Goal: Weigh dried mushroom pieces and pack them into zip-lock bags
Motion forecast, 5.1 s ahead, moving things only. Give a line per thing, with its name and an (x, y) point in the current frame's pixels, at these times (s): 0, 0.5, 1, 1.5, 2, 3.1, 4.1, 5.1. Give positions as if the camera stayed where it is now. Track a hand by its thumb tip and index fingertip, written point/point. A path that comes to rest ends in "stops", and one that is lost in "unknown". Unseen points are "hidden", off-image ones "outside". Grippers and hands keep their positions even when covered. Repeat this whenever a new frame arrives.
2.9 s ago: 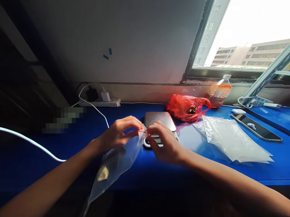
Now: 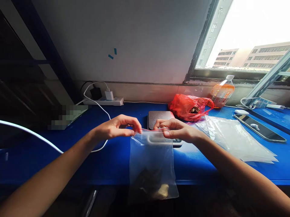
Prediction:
clear zip-lock bag with red seal: (152, 165) (150, 145) (156, 145) (158, 136) (161, 133) (162, 122) (140, 101) (157, 94)
bunch of dried mushroom pieces: (153, 184) (150, 162) (159, 161) (159, 152) (161, 148) (157, 140) (142, 120) (163, 117)
left hand: (135, 135)/(138, 136) (137, 121)/(138, 121) (135, 125)/(139, 123) (143, 131)/(145, 120) (145, 135)/(144, 136) (151, 137)/(149, 142) (136, 117)/(137, 120) (149, 120)/(152, 118)
right hand: (163, 136)/(168, 139) (159, 119)/(163, 120) (163, 115)/(165, 115) (167, 111)/(170, 111) (169, 108)/(174, 108) (176, 103)/(181, 103) (141, 152)/(144, 123) (155, 120)/(154, 122)

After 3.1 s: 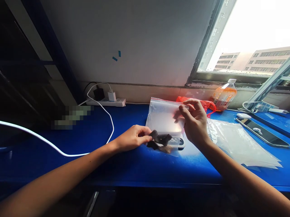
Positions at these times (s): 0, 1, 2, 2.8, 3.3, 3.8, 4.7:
clear zip-lock bag with red seal: (165, 124) (143, 102) (162, 96) (263, 104) (202, 102) (199, 88) (230, 64)
red plastic bag of dried mushrooms: (196, 105) (196, 105) (196, 105) (193, 110) (191, 107) (188, 108) (188, 108)
bunch of dried mushroom pieces: (160, 142) (145, 122) (166, 119) (260, 124) (190, 107) hidden hidden
left hand: (154, 139)/(152, 143) (139, 118)/(140, 121) (153, 122)/(155, 120) (197, 107)/(200, 102) (181, 99)/(186, 83) (168, 105)/(172, 90) (148, 128)/(155, 125)
right hand: (180, 106)/(185, 106) (145, 153)/(147, 125) (159, 122)/(158, 124) (262, 124)/(269, 122) (219, 102)/(218, 96) (200, 79)/(204, 81) (259, 56)/(252, 53)

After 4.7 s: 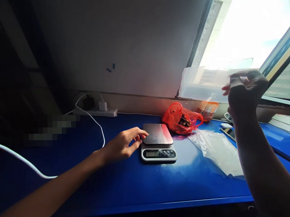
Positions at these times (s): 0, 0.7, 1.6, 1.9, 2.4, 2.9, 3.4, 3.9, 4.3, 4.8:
clear zip-lock bag with red seal: (211, 83) (171, 114) (163, 117) (163, 118) (164, 118) (163, 118) (163, 118) (163, 119) (162, 120) (159, 121)
left hand: (141, 142)/(148, 138) (143, 132)/(142, 126) (143, 135)/(140, 137) (141, 136)/(138, 140) (141, 135)/(138, 137) (139, 133)/(137, 136) (141, 132)/(137, 136) (140, 130)/(137, 133) (141, 131)/(137, 134) (140, 129)/(137, 132)
right hand: (231, 79)/(226, 76) (187, 111)/(186, 116) (181, 116)/(181, 120) (181, 116)/(180, 120) (180, 116)/(180, 120) (180, 117)/(180, 120) (179, 117)/(179, 121) (178, 118)/(178, 121) (177, 118)/(177, 121) (176, 118)/(174, 120)

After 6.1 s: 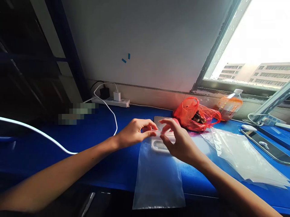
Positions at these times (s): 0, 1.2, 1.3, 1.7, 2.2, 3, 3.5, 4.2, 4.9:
clear zip-lock bag with red seal: (159, 172) (175, 169) (175, 167) (175, 162) (176, 155) (164, 154) (161, 152) (154, 156) (161, 153)
left hand: (158, 133)/(157, 131) (156, 140)/(152, 146) (155, 139)/(151, 145) (155, 138)/(152, 145) (155, 137)/(151, 143) (149, 125)/(147, 131) (149, 123)/(148, 128) (152, 127)/(150, 129) (152, 126)/(151, 128)
right hand: (163, 135)/(160, 123) (163, 136)/(158, 133) (163, 134)/(159, 133) (166, 131)/(161, 129) (176, 125)/(174, 125) (170, 127)/(172, 130) (172, 125)/(172, 128) (167, 129)/(168, 132) (173, 123)/(176, 126)

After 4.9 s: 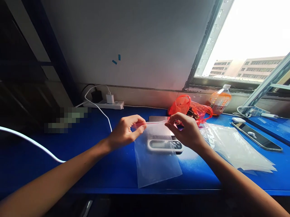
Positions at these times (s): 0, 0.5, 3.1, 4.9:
clear zip-lock bag with red seal: (157, 153) (157, 145) hidden hidden
left hand: (146, 126)/(146, 129) (143, 120)/(142, 124) (143, 126)/(142, 130) unknown
right hand: (166, 122)/(170, 125) (170, 118)/(176, 122) unknown

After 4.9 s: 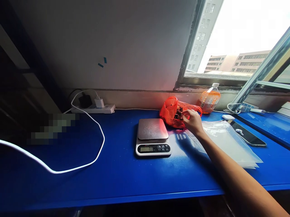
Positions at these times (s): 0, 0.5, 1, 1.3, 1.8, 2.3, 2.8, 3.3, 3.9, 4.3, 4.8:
right hand: (183, 115)/(182, 116) (183, 114)/(179, 114) (185, 117)/(181, 118) (183, 117)/(179, 111) (184, 115)/(182, 112) (183, 117)/(179, 113) (183, 117)/(180, 115) (185, 116)/(182, 116) (181, 121)/(176, 122) (184, 116)/(181, 112) (190, 115)/(185, 112)

